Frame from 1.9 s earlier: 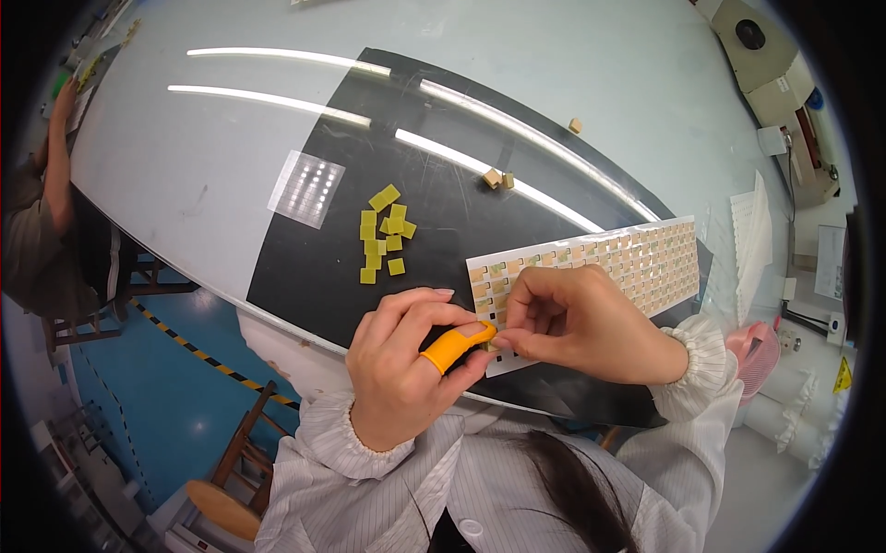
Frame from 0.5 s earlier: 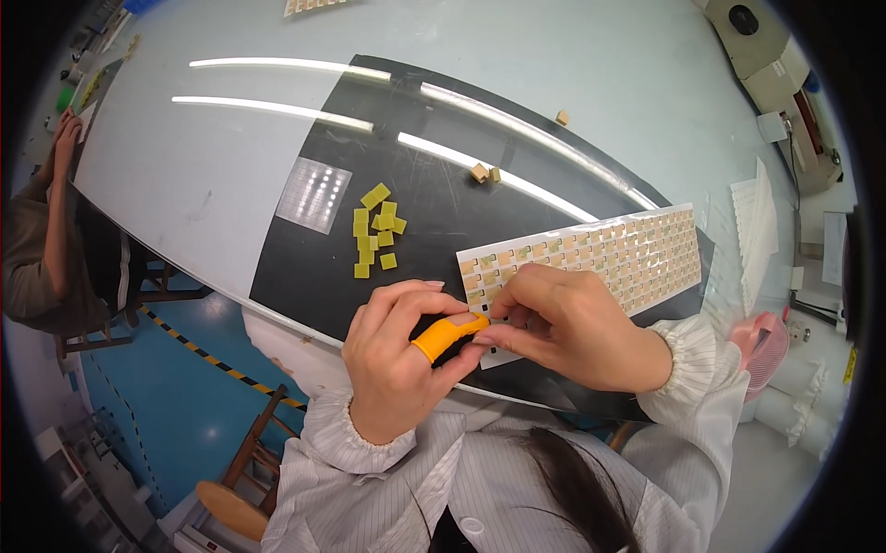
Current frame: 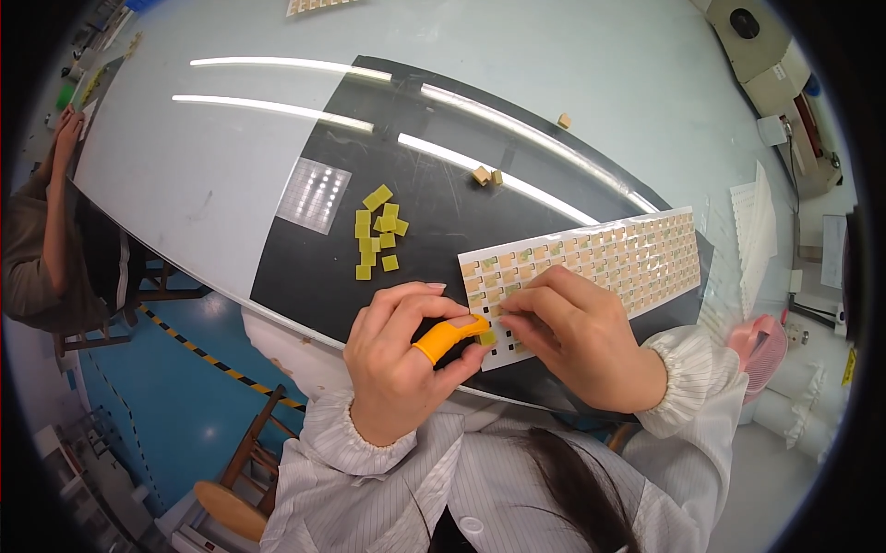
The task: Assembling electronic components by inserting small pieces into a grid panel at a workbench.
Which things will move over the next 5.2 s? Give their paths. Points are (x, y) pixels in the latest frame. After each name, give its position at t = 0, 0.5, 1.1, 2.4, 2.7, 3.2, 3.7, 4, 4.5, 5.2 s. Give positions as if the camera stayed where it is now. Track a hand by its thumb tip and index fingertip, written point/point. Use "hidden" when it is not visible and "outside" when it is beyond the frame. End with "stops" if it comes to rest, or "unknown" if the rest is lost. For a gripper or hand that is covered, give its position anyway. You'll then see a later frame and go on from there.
small stack of yellow-green pieces: (486, 337) (489, 337) (487, 340) (482, 335) (487, 345) (497, 343) (487, 353) (429, 332) stops
small tan-covered block: hidden hidden hidden (563, 153) (565, 128) stops
yellow-green square piece: (390, 263) (390, 263) (390, 263) (390, 263) (390, 263) (390, 263) (390, 263) (390, 263) (396, 269) (403, 277)
left hand: (472, 344)/(462, 327) (468, 348)/(461, 328) (470, 347)/(464, 331) (473, 348)/(464, 330) (479, 356)/(471, 338) (490, 352)/(476, 331) (482, 355)/(465, 342) (426, 336)/(407, 319) stops
right hand: (514, 323)/(515, 306) (509, 327)/(517, 319) (510, 344)/(508, 335) (574, 202)/(594, 162) (588, 201)/(596, 165) (509, 326)/(511, 309) (524, 284)/(524, 270) (444, 284)/(432, 264) (398, 280)/(394, 259) (418, 289)/(414, 268)

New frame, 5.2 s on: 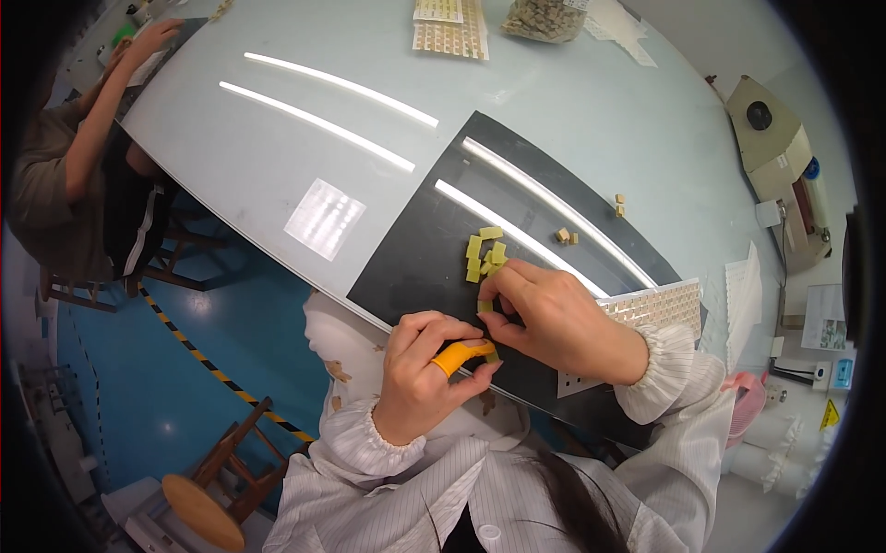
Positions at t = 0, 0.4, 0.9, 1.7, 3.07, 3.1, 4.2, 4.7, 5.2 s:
small stack of yellow-green pieces: (491, 357) (503, 367) (515, 364) (543, 370) stops
yellow-green square piece: (486, 307) (522, 357) hidden hidden hidden hidden hidden hidden hidden
left hand: (482, 365)/(476, 345) (501, 373)/(489, 353) (508, 373)/(501, 353) (524, 378)/(530, 358) stops
right hand: (493, 319)/(497, 301) (538, 373)/(539, 349) (568, 365)/(573, 346) (578, 362)/(581, 351) (555, 361)/(562, 347) (554, 362)/(561, 347) (562, 368)/(566, 371) (556, 375)/(558, 379) (556, 374)/(557, 378)

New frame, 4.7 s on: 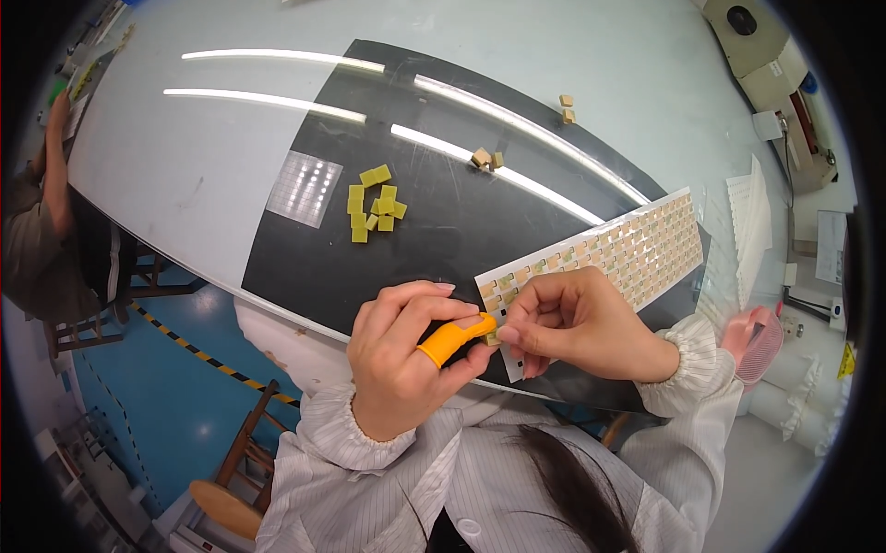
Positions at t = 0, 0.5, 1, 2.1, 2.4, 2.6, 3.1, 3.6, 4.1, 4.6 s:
right hand: (504, 338)/(511, 340) (503, 337)/(511, 340) (496, 344)/(513, 334) (534, 306)/(538, 289) (522, 313)/(526, 297) (523, 311)/(528, 297) (522, 311)/(533, 300) (506, 329)/(512, 333) stops

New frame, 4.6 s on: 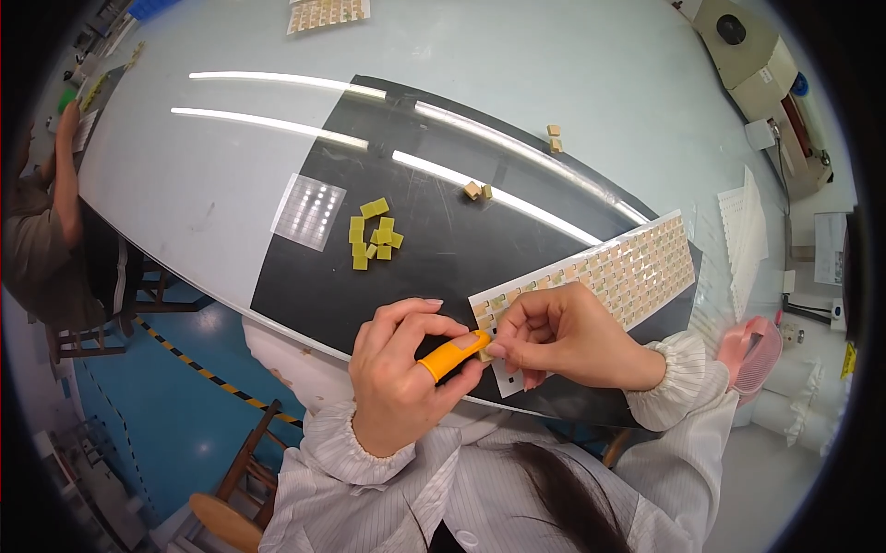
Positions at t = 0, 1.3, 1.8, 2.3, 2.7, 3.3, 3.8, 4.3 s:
right hand: (494, 353)/(503, 354) (497, 331)/(500, 316) (501, 336)/(510, 328) (508, 341)/(516, 339) (516, 339)/(526, 332) (499, 351)/(506, 353) stops

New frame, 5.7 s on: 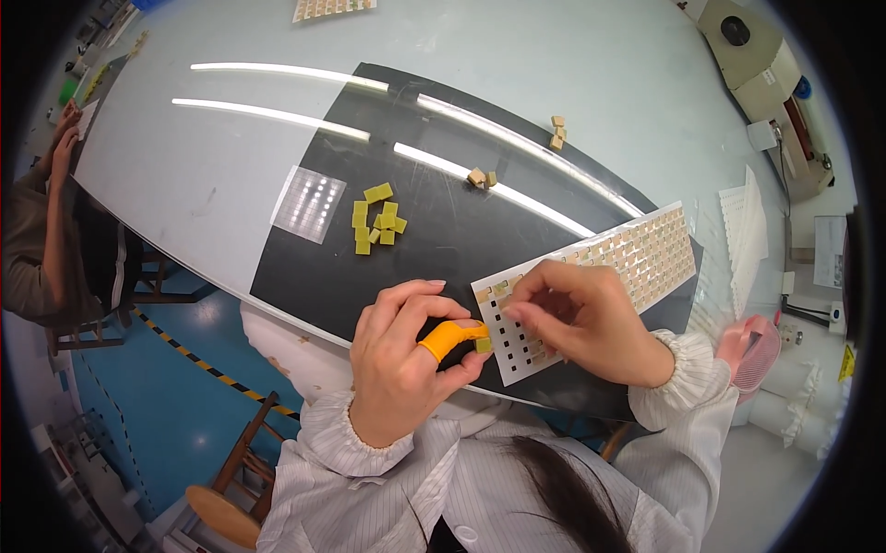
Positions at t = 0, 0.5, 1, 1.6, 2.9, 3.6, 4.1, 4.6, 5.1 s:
small stack of yellow-green pieces: (483, 344) (489, 341) (486, 345) (482, 345) (482, 349) (477, 348) (473, 340) (502, 348) (448, 325)
left hand: (469, 353)/(460, 332) (472, 351)/(466, 333) (469, 355)/(466, 336) (467, 354)/(463, 336) (468, 355)/(461, 340) (467, 354)/(464, 334) (466, 345)/(461, 328) (491, 359)/(487, 342) (445, 336)/(433, 312)
right hand: (513, 317)/(516, 308) (517, 313)/(516, 297) (514, 309)/(524, 297) (499, 352)/(502, 344) (495, 355)/(500, 346) (481, 360)/(507, 344) (481, 357)/(498, 339) (541, 213)/(542, 170) (486, 192)/(467, 165)

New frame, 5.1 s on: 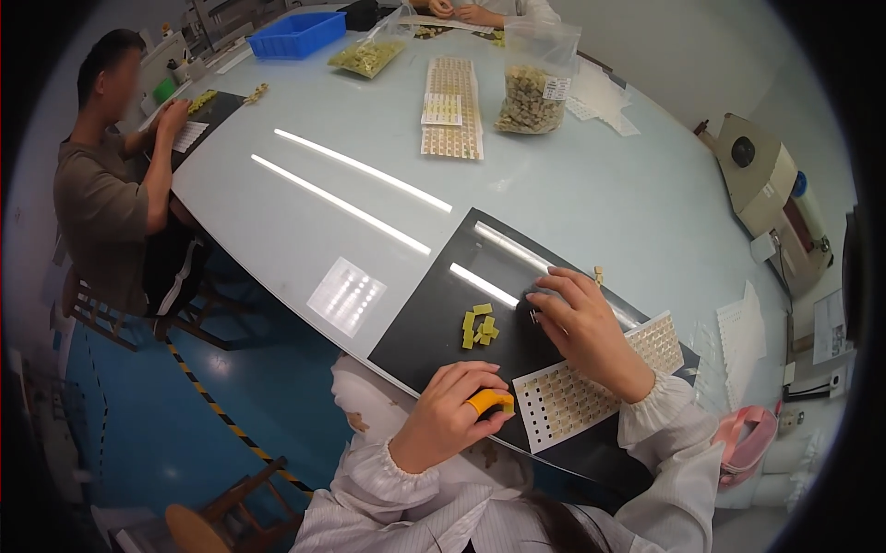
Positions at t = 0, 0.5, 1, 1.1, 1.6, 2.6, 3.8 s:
yellow-green square piece: hidden (504, 327) (497, 333) (493, 339) (490, 341) (503, 345) (519, 425)
right hand: (544, 317)/(536, 297) (515, 338)/(514, 321) (504, 346)/(509, 328) (499, 353)/(502, 335) (504, 353)/(506, 337) (511, 357)/(515, 342) (532, 439)/(529, 416)

